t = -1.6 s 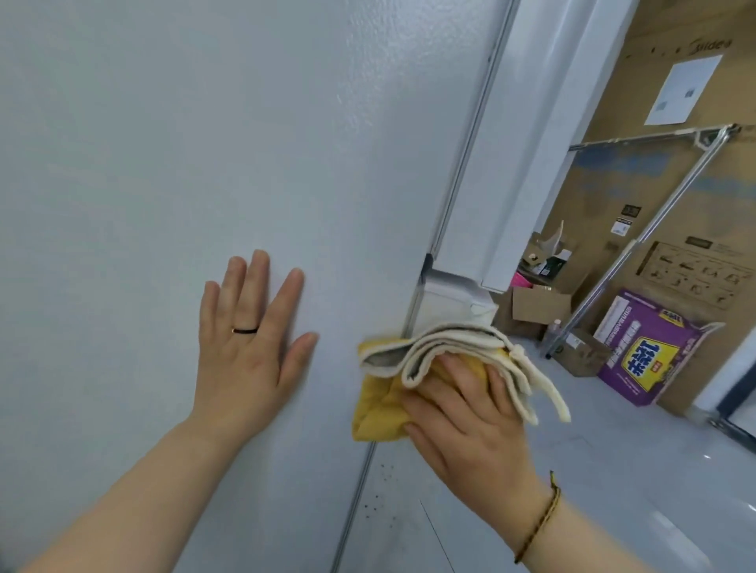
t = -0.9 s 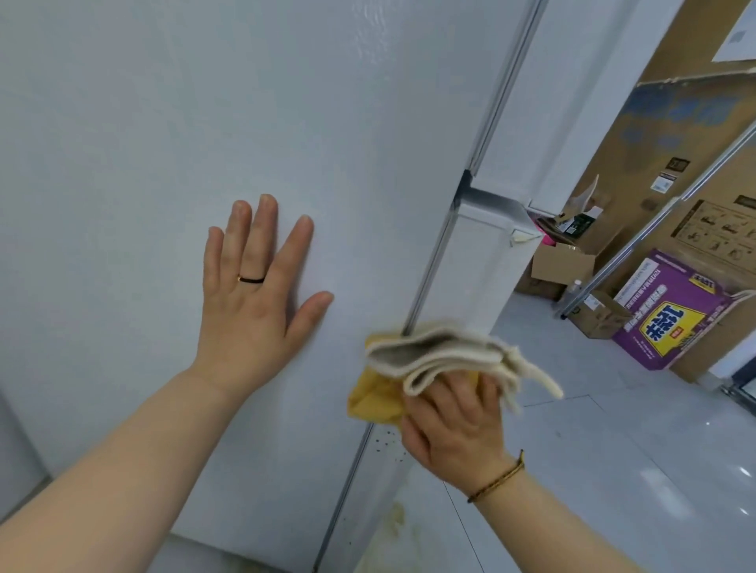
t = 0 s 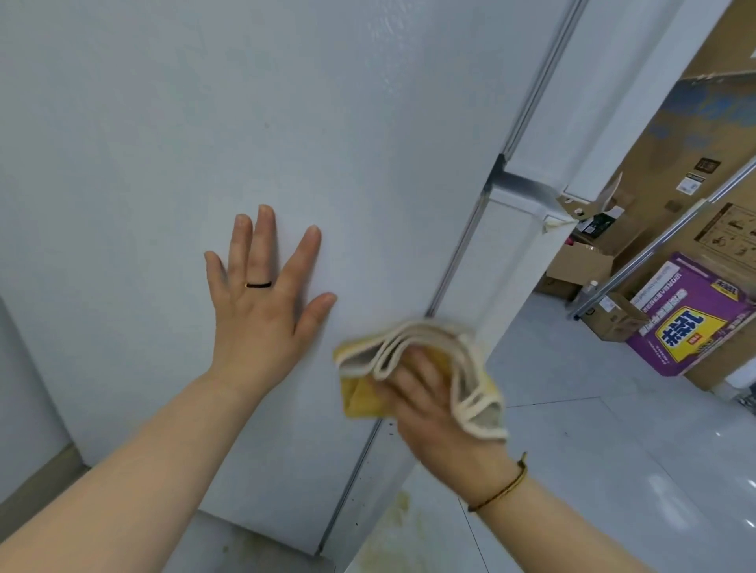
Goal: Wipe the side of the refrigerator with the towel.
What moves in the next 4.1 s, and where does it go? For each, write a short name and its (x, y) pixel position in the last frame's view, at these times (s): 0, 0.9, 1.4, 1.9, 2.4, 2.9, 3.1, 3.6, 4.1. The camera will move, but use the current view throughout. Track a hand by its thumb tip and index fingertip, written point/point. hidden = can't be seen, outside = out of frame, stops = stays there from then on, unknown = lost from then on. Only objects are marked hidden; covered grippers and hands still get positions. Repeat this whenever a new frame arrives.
yellow towel with white trim: hidden (426, 398) (427, 396) (429, 396) (381, 491) (358, 519) (367, 479) (339, 490) (346, 509)
left hand: (331, 282)/(305, 226) (318, 359)/(311, 308) (315, 371)/(306, 325) (307, 420)/(301, 378) (301, 446)/(295, 403) (298, 472)/(295, 428) (294, 472)/(291, 420) (291, 482)/(291, 432) (299, 492)/(299, 449)

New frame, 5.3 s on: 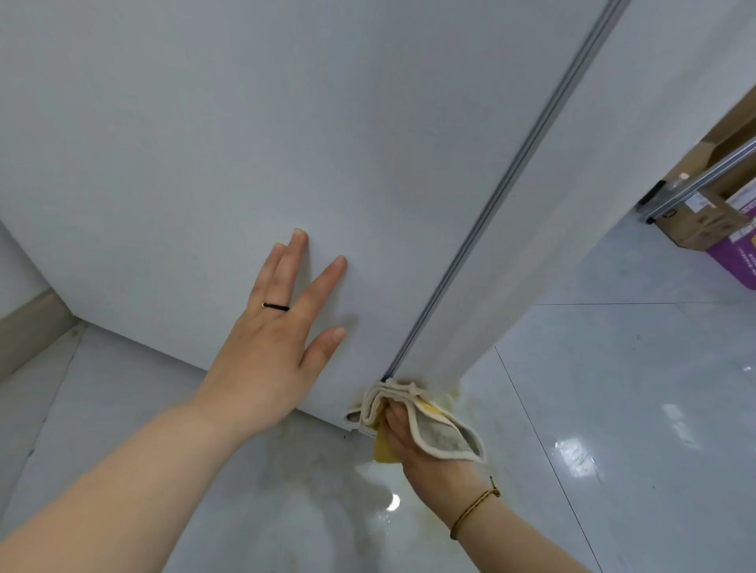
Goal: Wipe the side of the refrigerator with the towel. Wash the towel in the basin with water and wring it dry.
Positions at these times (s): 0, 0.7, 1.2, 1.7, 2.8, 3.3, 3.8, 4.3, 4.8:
yellow towel with white trim: (413, 421) (385, 354) (398, 400) (399, 427) hidden hidden hidden hidden hidden
left hand: (358, 331)/(345, 252) (321, 272)/(297, 189) (296, 296)/(279, 239) (300, 331)/(300, 268) unknown
right hand: (381, 456)/(388, 405) (401, 367)/(373, 323) (379, 385)/(371, 342) (398, 462)/(381, 413) unknown

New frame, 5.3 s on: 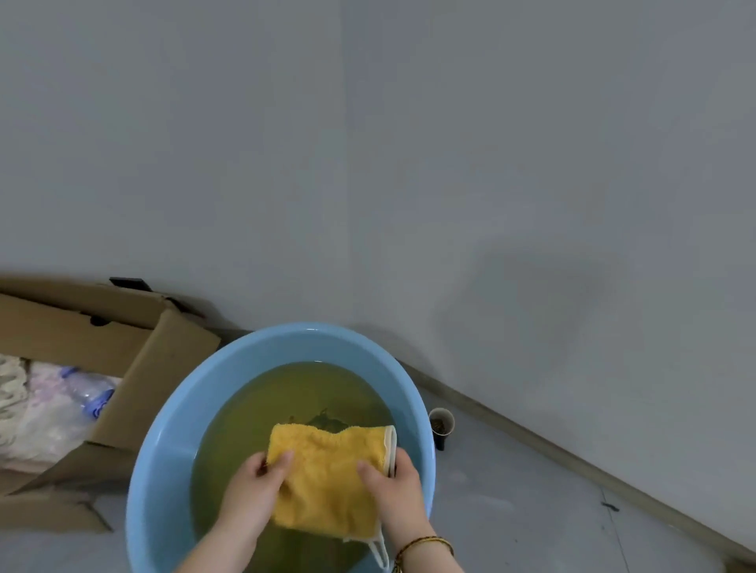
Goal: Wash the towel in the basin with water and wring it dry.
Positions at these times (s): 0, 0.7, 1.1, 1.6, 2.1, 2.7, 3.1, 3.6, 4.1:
yellow towel with white trim: (331, 479) (293, 449) (289, 426) (299, 440) (283, 469) (282, 407) (279, 413) (277, 422) (276, 420)
left hand: (293, 446)/(283, 452) (275, 410)/(272, 410) (273, 380)/(288, 401) (292, 398)/(300, 419) (274, 419)/(265, 429) (293, 395)/(292, 398) (274, 355)/(291, 373) (301, 369)/(275, 376) (293, 352)/(282, 382)
right hand: (357, 460)/(367, 453) (314, 432)/(327, 430) (282, 423)/(282, 420) (310, 413)/(295, 433) (314, 450)/(313, 450) (262, 431)/(264, 407) (227, 437)/(319, 383) (269, 477)/(284, 433) (249, 460)/(256, 445)

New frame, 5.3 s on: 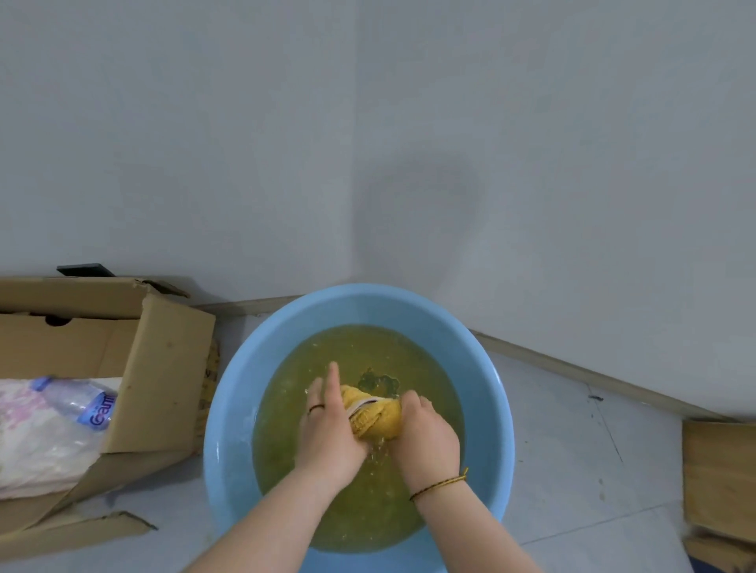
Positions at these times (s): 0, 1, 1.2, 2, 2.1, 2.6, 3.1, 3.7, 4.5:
yellow towel with white trim: (371, 416) (373, 391) (379, 393) (415, 407) (412, 422) (439, 431) (491, 423) (535, 466) (502, 439)
left hand: (368, 433)/(333, 352) (382, 322)/(375, 358) (395, 328)/(388, 362) (447, 362)/(427, 347) (462, 364)/(439, 349) (461, 347)/(482, 368) (517, 424)/(499, 389) (498, 390)/(508, 393) (473, 413)/(464, 386)
right hand: (395, 432)/(398, 412) (344, 432)/(368, 423) (355, 444)/(361, 427) (406, 388)/(439, 384) (431, 379)/(446, 386) (483, 392)/(466, 380) (513, 397)/(506, 408) (564, 432)/(569, 426) (521, 418)/(535, 395)

